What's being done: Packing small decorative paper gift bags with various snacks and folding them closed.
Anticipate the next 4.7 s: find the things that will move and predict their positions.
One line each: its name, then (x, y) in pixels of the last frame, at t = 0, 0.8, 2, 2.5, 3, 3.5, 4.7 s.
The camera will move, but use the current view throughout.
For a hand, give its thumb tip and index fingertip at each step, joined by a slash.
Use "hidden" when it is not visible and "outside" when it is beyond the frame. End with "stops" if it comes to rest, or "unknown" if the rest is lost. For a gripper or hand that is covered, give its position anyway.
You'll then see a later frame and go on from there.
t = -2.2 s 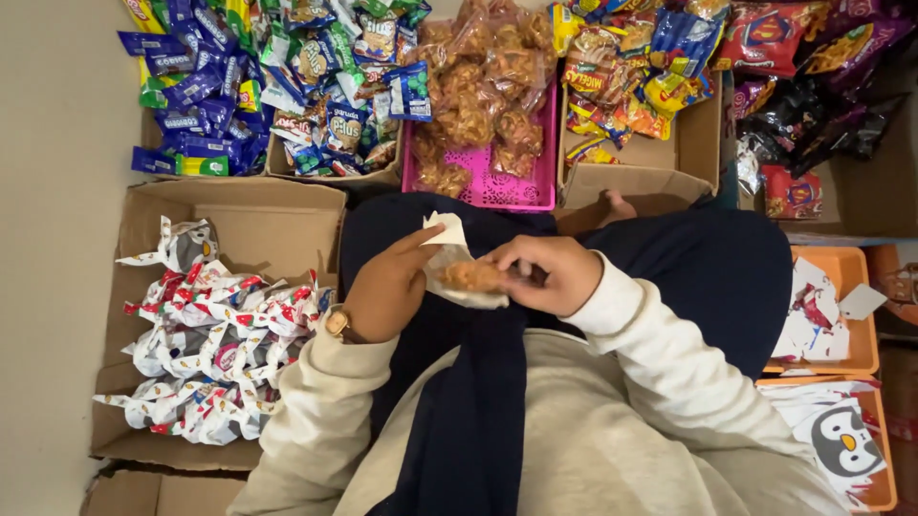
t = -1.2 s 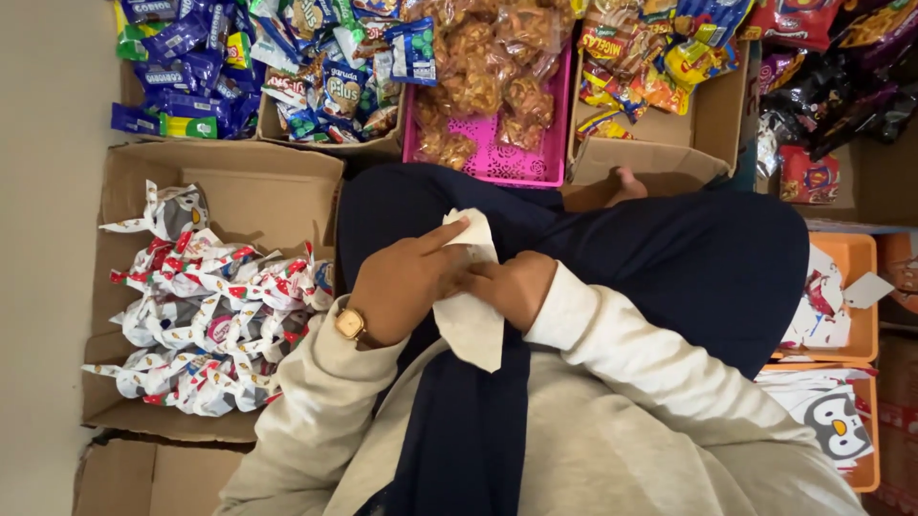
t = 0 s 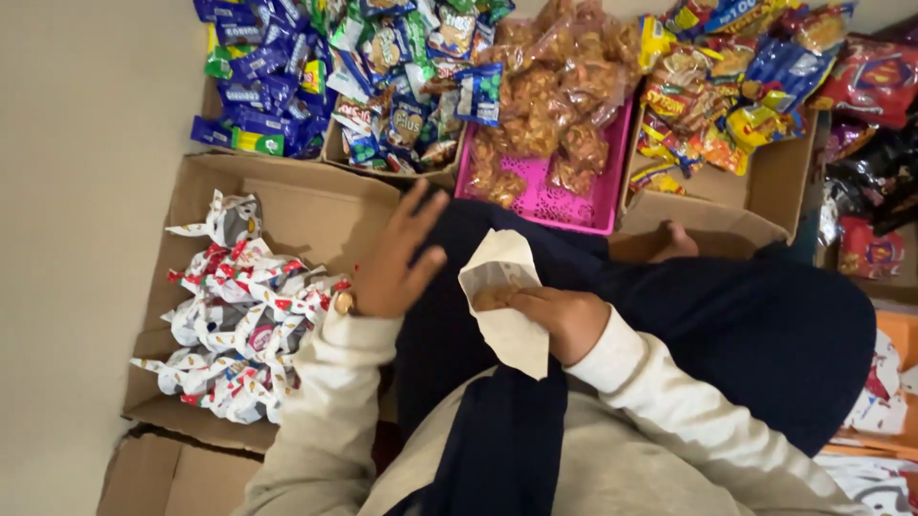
white penguin gift bag: (505, 304) (502, 278) (495, 311) (497, 317) (485, 323) (485, 329) (492, 318)
clear packet of brown crackers: (489, 300) (484, 274) hidden hidden hidden hidden hidden
small blue snack packet: hidden hidden (478, 309) (469, 303) (478, 283) (478, 279) hidden
left hand: (446, 254)/(447, 199) (410, 155)/(400, 130) (470, 336)/(491, 296) (479, 314)/(479, 290) (482, 283)/(482, 254) (486, 280)/(483, 241) (482, 278)/(478, 212)
right hand: (520, 317)/(503, 303) (511, 293)/(498, 274) (509, 313)/(497, 299) (507, 314)/(489, 294) (504, 324)/(489, 322) (502, 323)/(495, 324) (503, 314)/(496, 307)

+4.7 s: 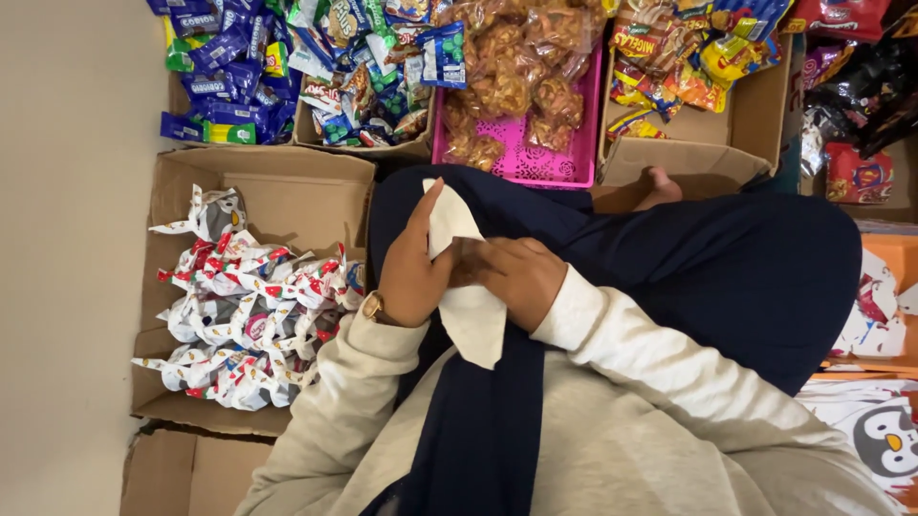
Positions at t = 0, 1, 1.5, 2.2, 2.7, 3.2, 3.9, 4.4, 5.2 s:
white penguin gift bag: (466, 284) (460, 276) (458, 259) (450, 246) (436, 264) (454, 302) (459, 305) (445, 287) (429, 290)
small blue snack packet: hidden hidden (430, 245) (423, 238) (408, 251) hidden hidden (433, 277) (394, 277)
purple-blue snack bar: hidden hidden hidden (279, 134) (267, 144) (428, 293) hidden hidden hidden
left hand: (452, 245)/(438, 178) (461, 266)/(394, 161) (318, 149)/(274, 120) (296, 139)/(287, 128) (276, 167)/(249, 144) (399, 288)/(417, 275) (448, 279)/(453, 267) (388, 239)/(395, 227) (355, 251)/(363, 241)
right hand: (477, 278)/(471, 272) (474, 288)/(463, 280) (467, 264)/(450, 254) (459, 261)/(436, 244) (453, 272)/(431, 261) (461, 297)/(452, 291) (470, 292)/(461, 293) (459, 303)/(455, 292) (464, 304)/(455, 302)

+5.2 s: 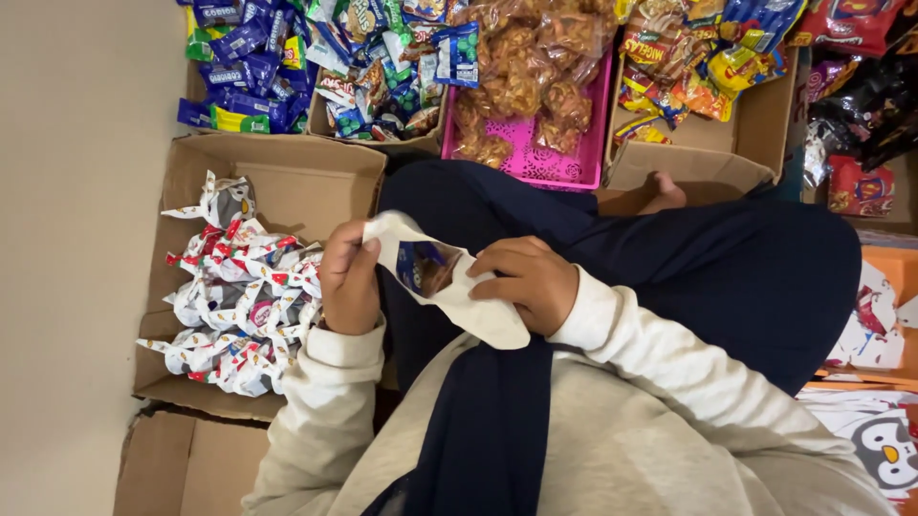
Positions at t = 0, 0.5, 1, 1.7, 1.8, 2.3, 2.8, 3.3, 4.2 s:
white penguin gift bag: (445, 281) (454, 271) (466, 268) (455, 285) (453, 282) (461, 259) (479, 263) (494, 264) (508, 285)
small blue snack packet: (412, 267) (433, 266) hidden hidden hidden hidden hidden hidden hidden
left hand: (375, 240)/(383, 230) (406, 281)/(356, 179) (430, 276)/(458, 238) (446, 263)/(449, 254) (442, 257)/(443, 255) (416, 234)/(431, 235) (436, 240)/(459, 242) (504, 261)/(480, 247) (464, 253)/(501, 260)
right hand: (479, 296)/(470, 294) (477, 304)/(465, 293) (491, 254)/(494, 194) (516, 265)/(506, 230) (494, 309)/(480, 263) (524, 240)/(518, 222) (510, 234)/(515, 232) (514, 243)/(515, 200) (546, 214)/(546, 208)

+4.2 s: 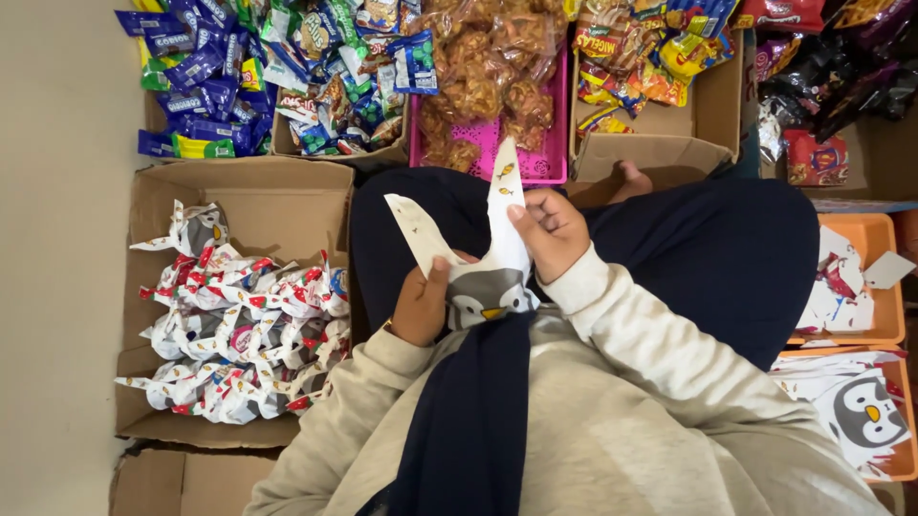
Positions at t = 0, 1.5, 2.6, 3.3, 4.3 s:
white penguin gift bag: (485, 284) (511, 280) (532, 280) (539, 281) (560, 268)
red and white gift tag: hidden hidden (743, 291) (853, 272) (683, 253)
left hand: (438, 256)/(476, 259) (505, 284)/(501, 272) (513, 279)/(515, 267) (524, 279)/(528, 268) (540, 289)/(548, 282)
right hand: (516, 210)/(516, 204) (551, 221)/(565, 171) (743, 311)/(747, 300) (833, 274)/(858, 254) (709, 269)/(691, 207)

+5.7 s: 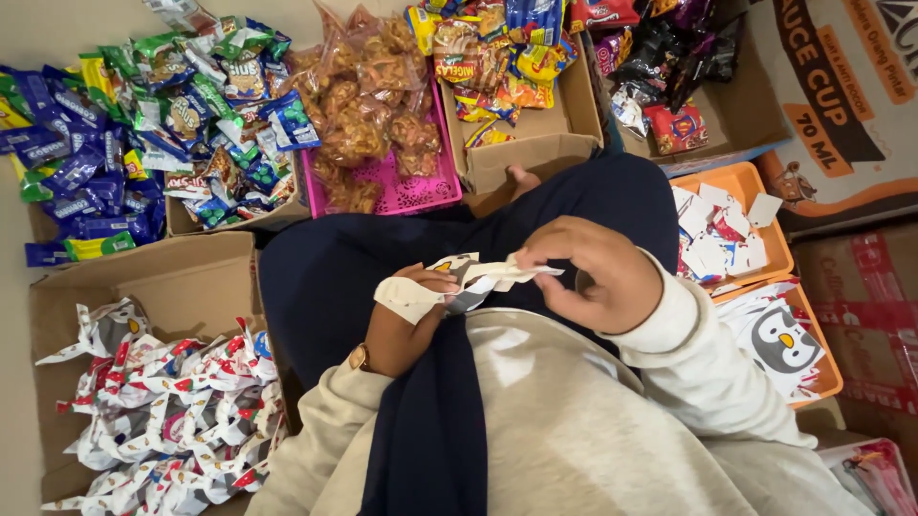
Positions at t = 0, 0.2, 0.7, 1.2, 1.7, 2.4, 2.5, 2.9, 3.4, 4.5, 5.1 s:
white penguin gift bag: (459, 284) (458, 285) (457, 289) (465, 296) (452, 293) (460, 298) (458, 298) (454, 303) (447, 295) (460, 286) (465, 289)
red and white gift tag: (509, 272) (511, 286) (506, 291) (501, 295) (497, 299) (497, 300) (498, 303) (497, 308) (490, 301) hidden hidden
left hand: (455, 299)/(458, 291) (456, 304)/(459, 295) (453, 304)/(455, 296) (458, 307)/(460, 299) (440, 294)/(441, 288) (447, 296)/(448, 285) (446, 297)/(446, 283) (415, 285)/(438, 272) (405, 279)/(374, 240) (444, 304)/(456, 296) (436, 300)/(452, 294)
right hand: (533, 275)/(523, 260) (515, 288)/(499, 252) (510, 292)/(513, 267) (500, 299)/(499, 286) (497, 283)/(492, 211) (489, 279)/(474, 243) (484, 288)/(466, 232) (473, 291)/(460, 240) (465, 275)/(465, 219) (466, 287)/(457, 260) (472, 274)/(458, 226)

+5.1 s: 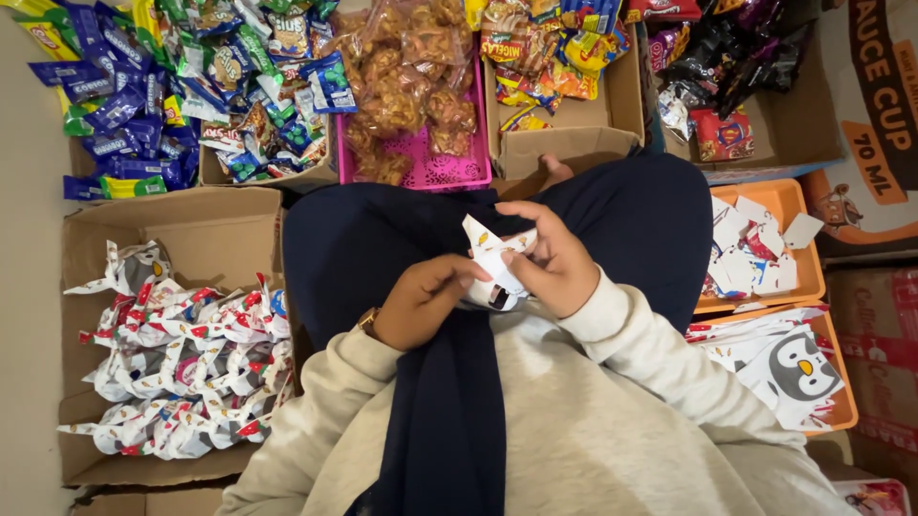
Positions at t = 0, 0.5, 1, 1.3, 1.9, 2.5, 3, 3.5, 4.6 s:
white penguin gift bag: (496, 275) (487, 281) (484, 286) (481, 286) (466, 281) (466, 276) (482, 287) (492, 285) (433, 282)
red and white gift tag: hidden hidden hidden hidden (503, 248) hidden hidden hidden (467, 281)
left hand: (464, 283)/(481, 278) (458, 262)/(450, 245) (466, 279)/(481, 234) (469, 264)/(478, 249) (441, 238)/(448, 228) (428, 233)/(435, 223) (472, 266)/(488, 264) (491, 288)/(494, 262) (422, 238)/(447, 236)
right hand: (505, 260)/(498, 210) (518, 265)/(490, 279) (493, 268)/(485, 264) (500, 281)/(484, 274) (505, 296)/(482, 289) (506, 285)/(486, 285) (497, 295)/(479, 293) (502, 260)/(509, 197) (478, 309)/(476, 270)

